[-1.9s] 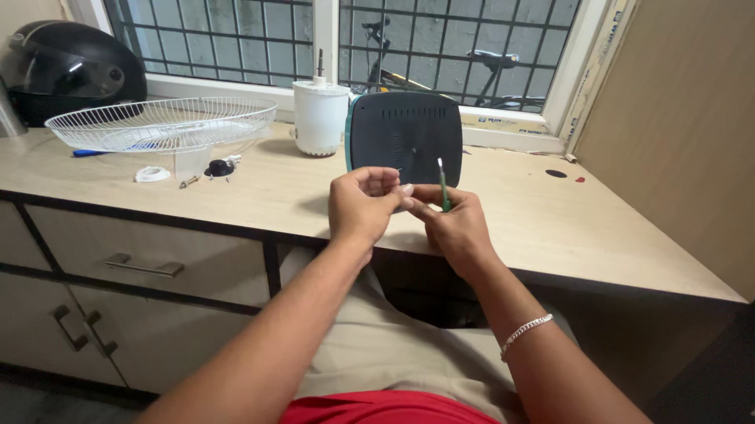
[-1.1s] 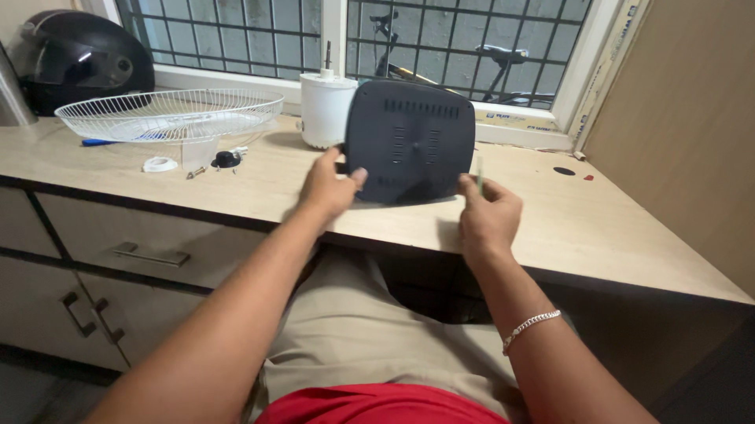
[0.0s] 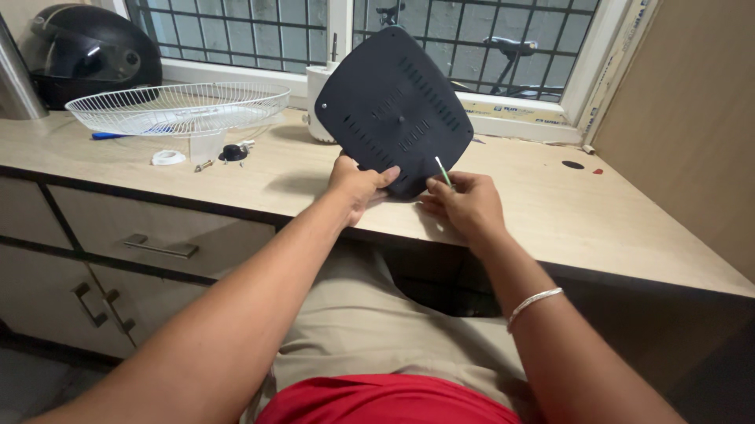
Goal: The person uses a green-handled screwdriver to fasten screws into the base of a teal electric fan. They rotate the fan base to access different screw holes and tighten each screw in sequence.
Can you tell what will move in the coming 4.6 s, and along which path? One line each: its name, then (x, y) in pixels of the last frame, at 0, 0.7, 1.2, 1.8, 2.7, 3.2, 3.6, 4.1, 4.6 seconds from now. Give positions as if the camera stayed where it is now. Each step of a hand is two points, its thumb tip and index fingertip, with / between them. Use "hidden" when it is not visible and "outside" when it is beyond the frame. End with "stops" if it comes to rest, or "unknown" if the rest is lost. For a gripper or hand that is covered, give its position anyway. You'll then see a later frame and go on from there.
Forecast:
teal fan base with black bottom plate: (395, 115) (395, 110) (394, 110) (398, 109) (396, 109) (399, 109) (383, 107) stops
green-handled screwdriver: (445, 175) (418, 181) (418, 182) (417, 178) (412, 183) (414, 179) (432, 171) (426, 187) (426, 189)
left hand: (396, 172)/(377, 158) (392, 177)/(385, 165) (391, 175)/(381, 157) (394, 174)/(384, 160) (395, 174)/(387, 160) (395, 176)/(393, 163) (385, 169)/(371, 147) stops
right hand: (430, 179)/(425, 182) (407, 197)/(412, 189) (407, 194)/(416, 187) (409, 190)/(421, 188) (407, 190)/(416, 184) (405, 184)/(417, 180) (426, 178)/(434, 174) (413, 186)/(422, 179) (423, 185)/(425, 186)

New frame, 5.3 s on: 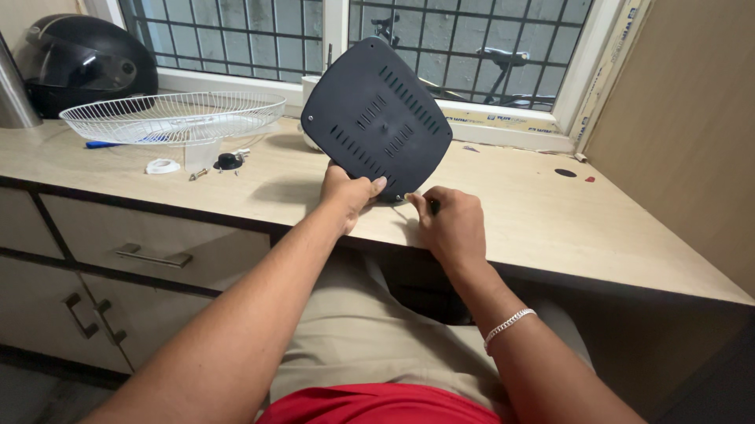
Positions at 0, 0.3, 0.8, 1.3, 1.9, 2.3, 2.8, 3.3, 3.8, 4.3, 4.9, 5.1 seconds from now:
right hand: (408, 194)/(422, 200) (412, 206)/(426, 202) (412, 205)/(428, 197) (412, 193)/(425, 209) (412, 196)/(419, 201) (415, 211)/(421, 208) (402, 205)/(426, 194) (415, 199)/(422, 216) (415, 195)/(421, 199) (409, 200)/(415, 201) (411, 200)/(420, 200) (406, 211)/(424, 203)

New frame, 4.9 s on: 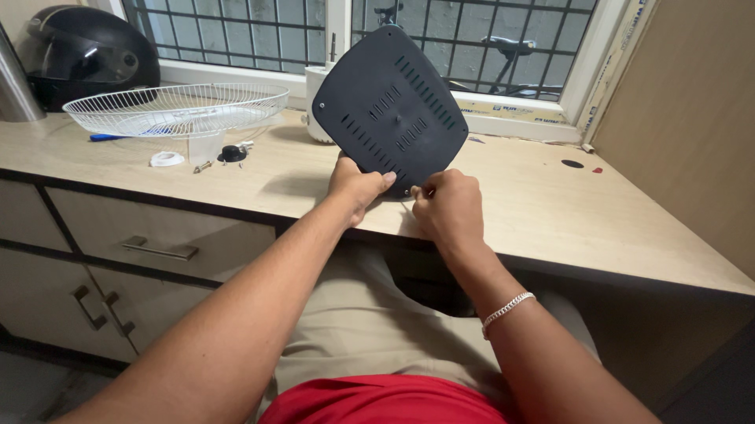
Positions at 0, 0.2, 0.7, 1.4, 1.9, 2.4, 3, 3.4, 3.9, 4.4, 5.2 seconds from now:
teal fan base with black bottom plate: (390, 112) (390, 112) (390, 112) (390, 112) (392, 111) (392, 112) (425, 122) (395, 120) (405, 119) (393, 119) (393, 119)
green-handled screwdriver: (425, 193) (423, 197) (422, 195) (422, 196) (423, 194) (425, 194) (471, 177) (461, 179) (465, 176) (467, 166) (448, 171)
small silver screw: (407, 192) (408, 191) (407, 192) (407, 191) (408, 190) (408, 192) (372, 186) (347, 182) (353, 176) (349, 183) (349, 183)
left hand: (392, 177)/(383, 159) (392, 175)/(383, 156) (394, 175)/(386, 156) (391, 174)/(379, 152) (392, 176)/(385, 160) (391, 176)/(380, 161) (380, 146)/(372, 134) (333, 140)/(326, 150) (257, 167)/(244, 163) (289, 152)/(281, 147) (428, 177)/(425, 161)
right hand: (415, 190)/(424, 190) (409, 201)/(428, 193) (417, 193)/(422, 193) (415, 194)/(421, 194) (416, 191)/(423, 194) (418, 189)/(425, 208) (444, 174)/(464, 175) (435, 185)/(456, 176) (441, 184)/(449, 182) (453, 160)/(442, 178) (433, 174)/(429, 183)

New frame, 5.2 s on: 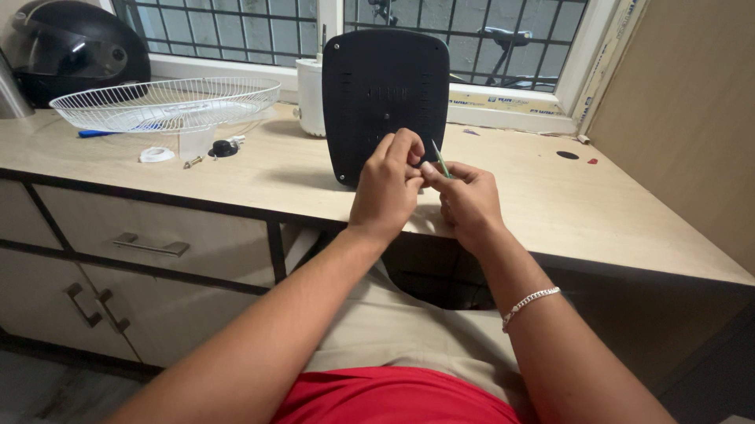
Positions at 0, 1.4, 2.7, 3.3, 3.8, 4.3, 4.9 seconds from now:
teal fan base with black bottom plate: (387, 110) (441, 131) (430, 124) (433, 124) (429, 127) (434, 128) (425, 124)
green-handled screwdriver: (442, 164) (453, 171) (440, 168) (439, 169) (483, 165) (510, 157) (507, 157)
left hand: (421, 169)/(418, 153) (407, 162)/(393, 151) (393, 157)/(380, 151) (390, 143)/(383, 152) (361, 136)/(358, 143) (368, 141)/(367, 135) (373, 144)/(359, 137)
right hand: (426, 167)/(423, 176) (434, 171)/(432, 183) (414, 174)/(417, 189) (415, 175)/(417, 188) (461, 158)/(457, 170) (488, 151)/(487, 163) (485, 152)/(482, 161)

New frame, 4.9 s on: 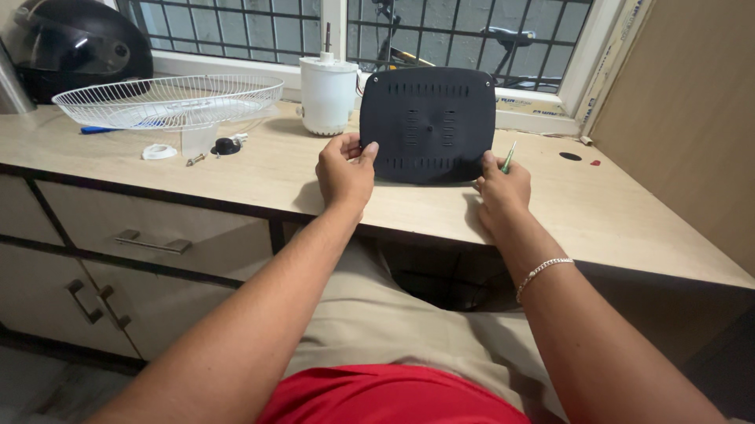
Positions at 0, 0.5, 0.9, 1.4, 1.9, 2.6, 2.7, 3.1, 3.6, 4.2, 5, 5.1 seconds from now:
green-handled screwdriver: (508, 159) (511, 161) (516, 161) (511, 159) (506, 158) (504, 156) (489, 152) (449, 159) (420, 164) stops
left hand: (375, 145)/(361, 138) (376, 149)/(356, 141) (380, 153)/(355, 134) (393, 147)/(363, 130) (390, 150)/(378, 123) (385, 143)/(376, 141) (390, 145)/(380, 145) (396, 156)/(391, 155) (394, 168)/(377, 148) (395, 170)/(384, 151) (400, 172)/(387, 153) (401, 172)/(389, 154)
right hand: (487, 154)/(483, 163) (489, 151)/(486, 160) (495, 150)/(490, 159) (491, 151)/(486, 161) (486, 150)/(483, 161) (480, 151)/(479, 160) (467, 153)/(463, 160) (429, 169)/(430, 164) (406, 181)/(411, 174) (402, 179)/(410, 173) (403, 182)/(417, 180) (405, 181)/(419, 181)

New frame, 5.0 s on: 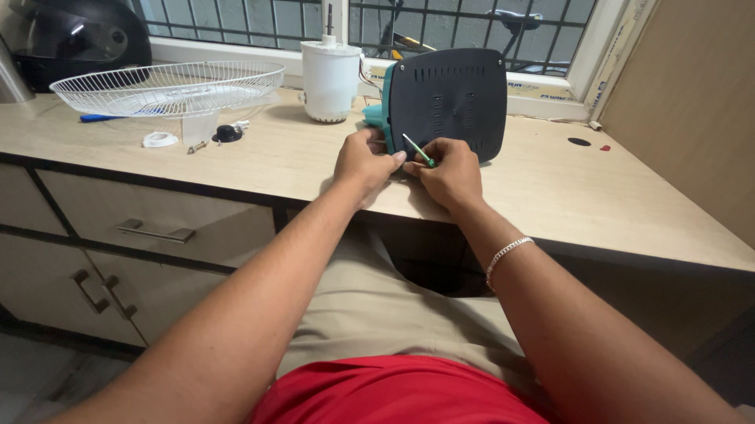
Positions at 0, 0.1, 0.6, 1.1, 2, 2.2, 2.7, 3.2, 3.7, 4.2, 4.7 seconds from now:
green-handled screwdriver: (419, 151) (420, 151) (417, 154) (419, 150) (445, 137) (439, 140) (435, 147) (451, 161) (470, 147) (445, 155) (437, 159)
left hand: (403, 156)/(390, 137) (404, 156)/(392, 138) (405, 158)/(391, 140) (408, 153)/(391, 137) (412, 164)/(391, 139) (412, 165)/(391, 140) (406, 157)/(378, 131) (408, 158)/(363, 100) (405, 163)/(406, 136) (408, 164)/(409, 146) (409, 164)/(409, 148)
right hand: (407, 166)/(421, 164) (408, 166)/(423, 165) (407, 165)/(425, 171) (410, 162)/(420, 168) (442, 141)/(447, 145) (437, 145)/(441, 148) (431, 151)/(447, 143) (448, 143)/(435, 134) (458, 127)/(447, 146) (427, 152)/(439, 153) (419, 159)/(435, 155)

